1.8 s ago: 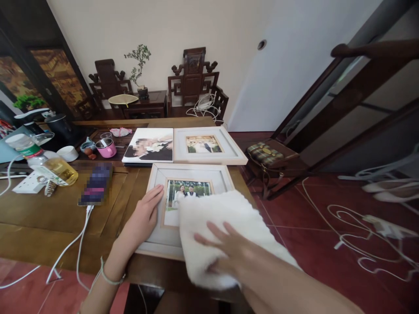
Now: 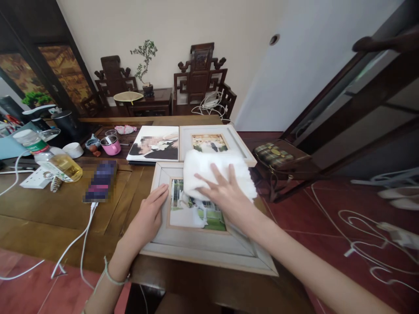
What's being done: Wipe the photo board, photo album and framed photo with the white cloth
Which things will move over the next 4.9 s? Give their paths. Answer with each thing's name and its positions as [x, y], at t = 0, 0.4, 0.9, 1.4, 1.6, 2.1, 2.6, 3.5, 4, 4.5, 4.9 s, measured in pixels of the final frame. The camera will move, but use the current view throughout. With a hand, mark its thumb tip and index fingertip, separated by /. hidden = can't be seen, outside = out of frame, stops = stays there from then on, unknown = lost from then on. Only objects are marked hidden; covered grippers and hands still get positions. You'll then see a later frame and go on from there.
white cloth: [218, 177] [227, 257] [229, 158] [231, 244] [220, 240] [216, 174] [217, 238] [217, 237] [191, 197] [254, 209] [182, 172]
left hand: [159, 206]/[173, 190] [158, 207]/[173, 190] [158, 206]/[174, 190] [162, 206]/[175, 188] [164, 205]/[175, 188] [164, 205]/[175, 189] [164, 206]/[175, 188] [162, 207]/[174, 190] [162, 200]/[164, 179] [162, 206]/[173, 188] [157, 209]/[176, 191]
right hand: [223, 194]/[195, 189] [226, 284]/[208, 293] [242, 181]/[205, 170] [221, 266]/[204, 270] [218, 266]/[200, 270] [220, 194]/[194, 189] [217, 265]/[195, 265] [213, 265]/[194, 263] [182, 225]/[169, 226] [273, 231]/[234, 233] [189, 187]/[169, 187]

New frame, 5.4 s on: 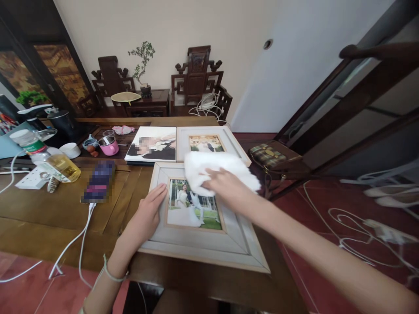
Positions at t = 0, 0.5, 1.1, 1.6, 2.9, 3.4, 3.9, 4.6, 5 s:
white cloth: [219, 174] [242, 173] [246, 234] [225, 173] [238, 262] [221, 173] [230, 253] [231, 235] [223, 191]
right hand: [223, 186]/[204, 190] [257, 191]/[236, 192] [244, 269]/[226, 269] [226, 193]/[206, 185] [241, 301]/[217, 294] [223, 191]/[201, 186] [235, 285]/[212, 288] [217, 259]/[212, 268] [226, 211]/[202, 208]

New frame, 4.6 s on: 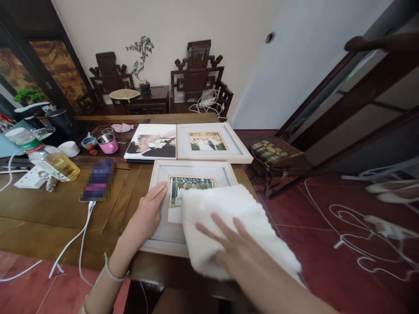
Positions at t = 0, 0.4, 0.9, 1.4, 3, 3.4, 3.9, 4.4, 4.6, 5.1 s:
white cloth: [232, 232] [224, 188] [223, 219] [217, 183] [229, 184] [183, 168] [252, 188] [245, 192] [229, 171] [234, 249]
right hand: [218, 256]/[213, 266] [227, 208]/[203, 205] [217, 244]/[203, 246] [216, 204]/[195, 200] [260, 210]/[224, 198] [183, 181]/[166, 180] [260, 212]/[227, 207] [251, 213]/[220, 202] [227, 185]/[208, 180] [224, 276]/[209, 275]

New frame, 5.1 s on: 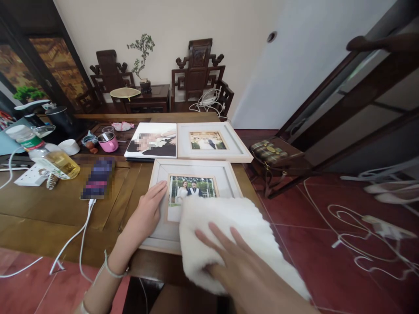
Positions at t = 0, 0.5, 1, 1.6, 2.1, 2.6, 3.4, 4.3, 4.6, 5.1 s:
white cloth: [232, 247] [222, 190] [214, 196] [219, 249] [190, 206] [208, 192] [237, 169] [198, 172] [207, 227] [238, 165]
left hand: [155, 203]/[170, 186] [155, 202]/[171, 187] [155, 204]/[172, 187] [158, 202]/[171, 186] [163, 199]/[168, 180] [160, 204]/[172, 188] [155, 205]/[171, 188] [156, 199]/[166, 181] [156, 195]/[159, 176] [165, 201]/[172, 186]
right hand: [222, 274]/[208, 272] [218, 213]/[197, 206] [212, 218]/[190, 212] [202, 281]/[191, 278] [175, 237]/[169, 235] unknown

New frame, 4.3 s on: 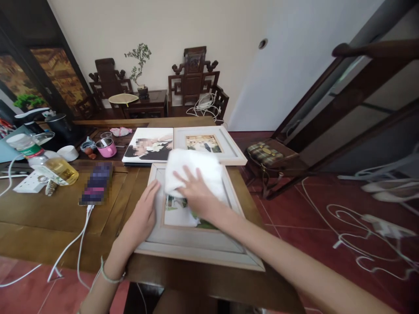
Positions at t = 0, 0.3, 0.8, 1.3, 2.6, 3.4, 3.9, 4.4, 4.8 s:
white cloth: [194, 176] [204, 231] [232, 169] [237, 232] [225, 229] [243, 251] [220, 170] [235, 259] [218, 174]
left hand: [153, 204]/[163, 185] [154, 200]/[157, 180] [163, 205]/[169, 190] stops
right hand: [194, 197]/[177, 191] [206, 267]/[188, 264] [233, 188]/[209, 184] [227, 259]/[216, 262] [215, 256]/[198, 251] [228, 282]/[215, 277] [223, 192]/[200, 184] [223, 289]/[206, 287] [218, 196]/[194, 187]

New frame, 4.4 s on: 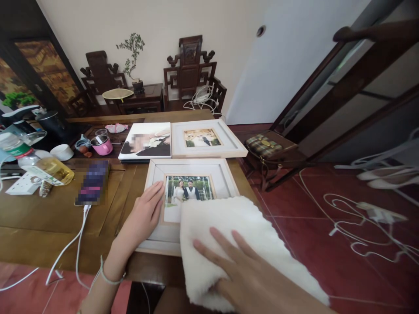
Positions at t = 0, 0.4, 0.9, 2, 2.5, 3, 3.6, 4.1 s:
white cloth: [237, 254] [217, 167] [226, 256] [207, 194] [185, 195] [249, 190] [198, 168] [257, 245]
left hand: [162, 202]/[169, 187] [162, 202]/[169, 186] [162, 203]/[169, 187] [158, 204]/[168, 186] [155, 198]/[155, 175] [155, 206]/[168, 190] [151, 205]/[167, 189] [151, 203]/[160, 184]
right hand: [226, 285]/[208, 283] [218, 190]/[193, 182] [221, 292]/[201, 298] [202, 215]/[184, 216] [166, 225]/[161, 225] [272, 205]/[248, 218] [204, 182]/[184, 182] [255, 262]/[239, 271]

